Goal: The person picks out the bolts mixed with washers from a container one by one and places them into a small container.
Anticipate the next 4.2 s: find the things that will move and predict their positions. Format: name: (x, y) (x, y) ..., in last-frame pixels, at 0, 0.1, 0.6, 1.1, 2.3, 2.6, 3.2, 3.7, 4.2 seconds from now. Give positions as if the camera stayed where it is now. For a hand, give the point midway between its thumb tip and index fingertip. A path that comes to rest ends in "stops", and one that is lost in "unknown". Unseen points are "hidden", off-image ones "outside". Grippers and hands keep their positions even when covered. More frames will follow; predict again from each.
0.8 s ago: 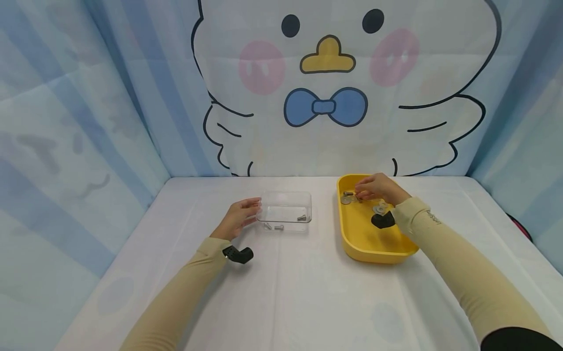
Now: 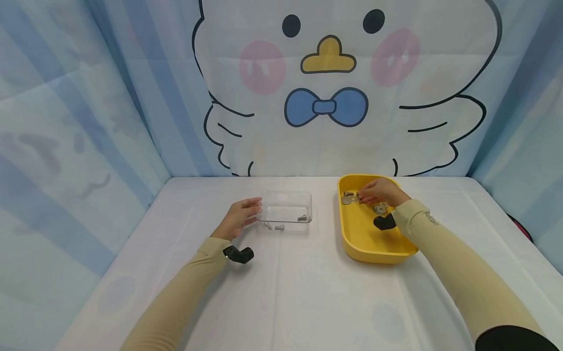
silver metal bolt: (358, 201) (358, 201) (355, 203) (355, 202) (345, 209) (344, 209) hidden hidden hidden
right hand: (360, 194) (360, 195) (359, 197) (359, 194) (347, 203) (342, 204) (343, 202) (344, 198) (343, 196)

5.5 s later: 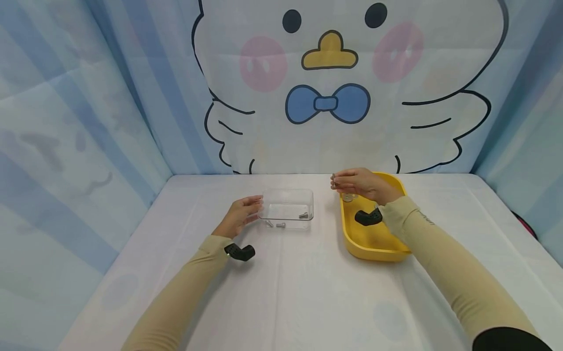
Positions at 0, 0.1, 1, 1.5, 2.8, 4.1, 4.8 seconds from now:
silver metal bolt: (333, 181) (330, 181) (305, 183) (298, 184) (271, 209) stops
right hand: (335, 179) (332, 179) (307, 181) (301, 182) (299, 181) (331, 174) (358, 178)

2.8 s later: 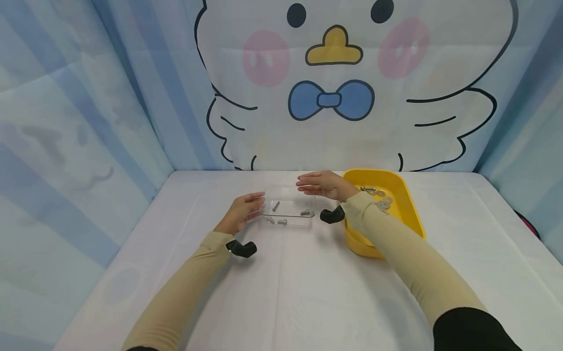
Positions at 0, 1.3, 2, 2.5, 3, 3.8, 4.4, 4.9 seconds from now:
right hand: (301, 179) (334, 172) (361, 176) (363, 180) (361, 185) (358, 185) (347, 187) (347, 190)

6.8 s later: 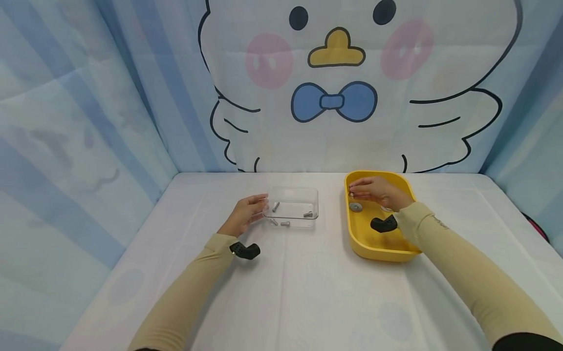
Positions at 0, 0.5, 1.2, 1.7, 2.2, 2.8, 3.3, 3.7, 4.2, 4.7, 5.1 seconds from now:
silver metal bolt: (352, 194) (355, 187) (337, 176) (324, 177) (310, 184) (301, 190) (300, 191) (282, 220) stops
right hand: (351, 189) (354, 180) (338, 172) (324, 171) (309, 178) (301, 184) (299, 187) (300, 185) (300, 181) (317, 180) (344, 177)

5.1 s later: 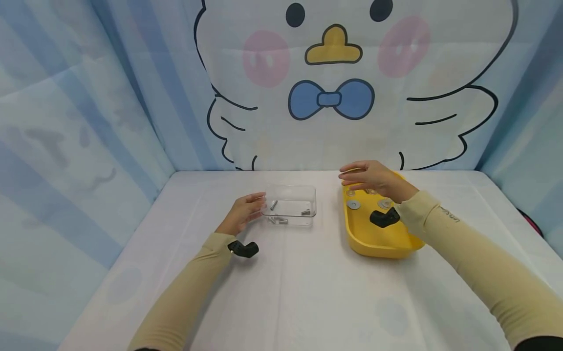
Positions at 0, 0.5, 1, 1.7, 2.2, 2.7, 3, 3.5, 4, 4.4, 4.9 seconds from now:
silver metal bolt: (365, 188) (365, 188) (365, 188) (358, 191) (349, 194) (349, 197) (350, 198) (350, 200) (349, 201) (349, 200) (343, 189)
right hand: (342, 175) (365, 176) (370, 179) (363, 183) (353, 187) (351, 189) (353, 191) (349, 192) (346, 191) (346, 189) (342, 182)

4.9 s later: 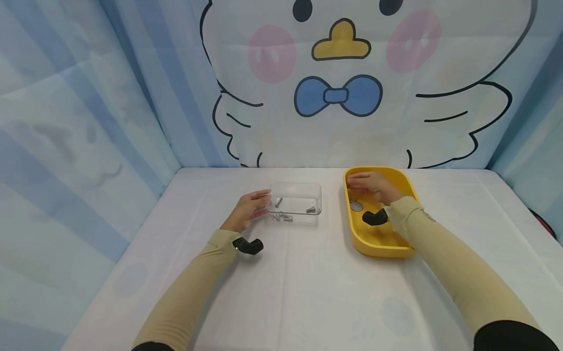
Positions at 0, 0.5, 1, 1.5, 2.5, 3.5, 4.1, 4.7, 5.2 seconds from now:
silver metal bolt: (349, 187) (348, 178) (340, 173) (321, 171) (306, 183) (298, 215) stops
right hand: (348, 180) (350, 173) (342, 170) (324, 168) (306, 180) (308, 179) (311, 175) (329, 171) (360, 171)

